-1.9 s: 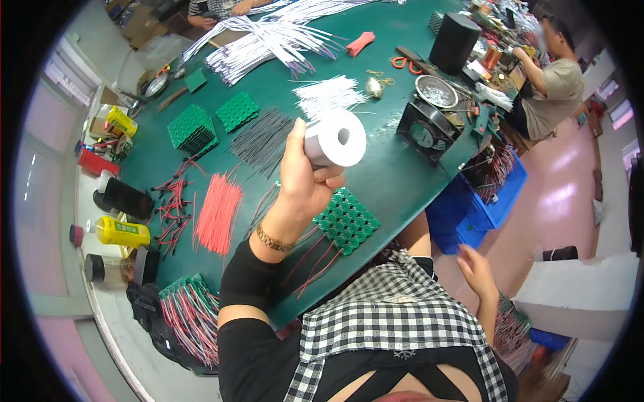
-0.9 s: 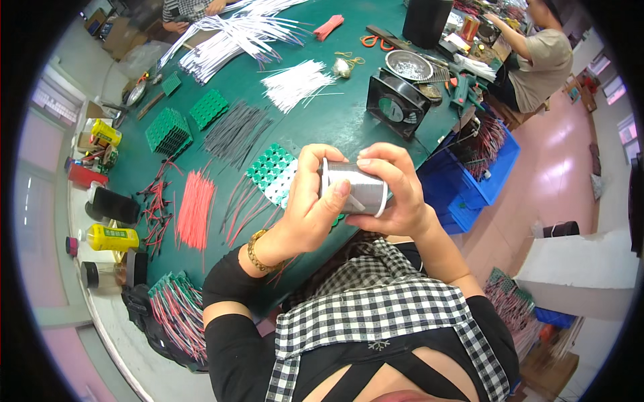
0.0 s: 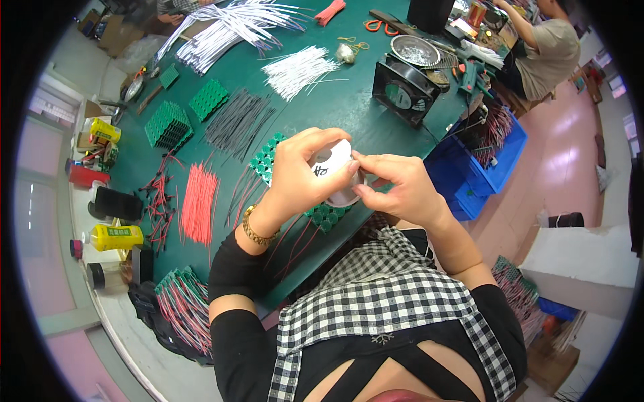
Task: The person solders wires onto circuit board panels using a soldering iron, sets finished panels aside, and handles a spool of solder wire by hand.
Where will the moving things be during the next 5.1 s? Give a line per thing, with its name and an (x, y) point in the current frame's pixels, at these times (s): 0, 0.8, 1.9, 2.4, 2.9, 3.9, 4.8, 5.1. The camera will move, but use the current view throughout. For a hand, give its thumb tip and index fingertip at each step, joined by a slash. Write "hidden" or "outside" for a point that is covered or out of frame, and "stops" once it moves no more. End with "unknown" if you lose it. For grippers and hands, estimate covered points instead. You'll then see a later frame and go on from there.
white spool of solder wire: (335, 173) (323, 158) (337, 196) (348, 208) (366, 167) (365, 160) (406, 215) (424, 214)
left hand: (350, 166)/(346, 140) (342, 146)/(331, 125) (331, 201)/(336, 147) (312, 226)/(335, 167) (360, 175)/(351, 129) (349, 176)/(348, 127) (333, 158)/(336, 116) (387, 225)/(391, 173)
right hand: (359, 190)/(354, 157) (353, 167)/(351, 154) (444, 265)/(448, 268) (423, 223)/(391, 196) (348, 197)/(368, 142) (351, 186)/(364, 137) (421, 246)/(367, 189) (421, 251)/(404, 189)

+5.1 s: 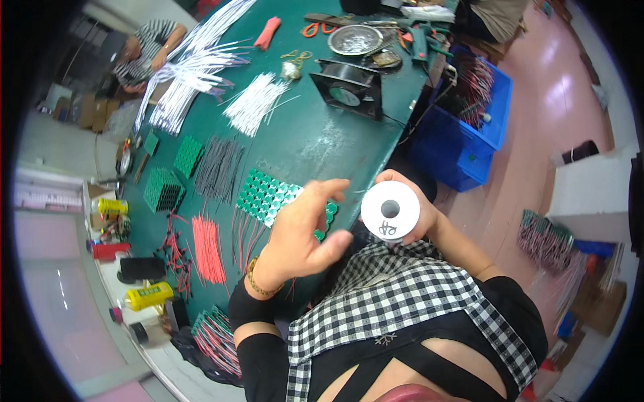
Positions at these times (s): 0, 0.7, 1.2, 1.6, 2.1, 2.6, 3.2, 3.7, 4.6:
white spool of solder wire: (390, 211) (391, 212) (425, 224) (416, 211) (415, 199) (410, 204) (421, 198) stops
left hand: (350, 235)/(343, 183) (387, 225)/(385, 195) (422, 239)/(427, 213) (413, 220)/(421, 194) (345, 192)/(360, 183) (374, 178)/(383, 168) (399, 164)/(406, 155) (380, 177)/(386, 171) (317, 207)/(305, 208)
right hand: (403, 247)/(372, 188) (438, 202)/(443, 198) (422, 218)/(413, 207) (419, 217)/(414, 205) (410, 201)/(417, 198) (401, 207)/(413, 202) (414, 187)/(408, 188) (432, 180)/(428, 182) (467, 215)/(462, 213)

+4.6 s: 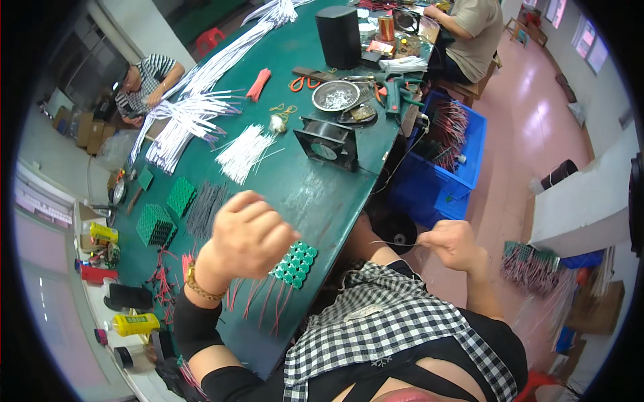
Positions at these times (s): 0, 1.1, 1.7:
green soldering gun: (393, 94) (393, 94) (407, 96)
left hand: (289, 234)/(278, 234) (286, 267)/(291, 262) (331, 283)/(340, 265)
right hand: (427, 242)/(423, 241) (393, 75)/(397, 86) (417, 78)/(413, 80)

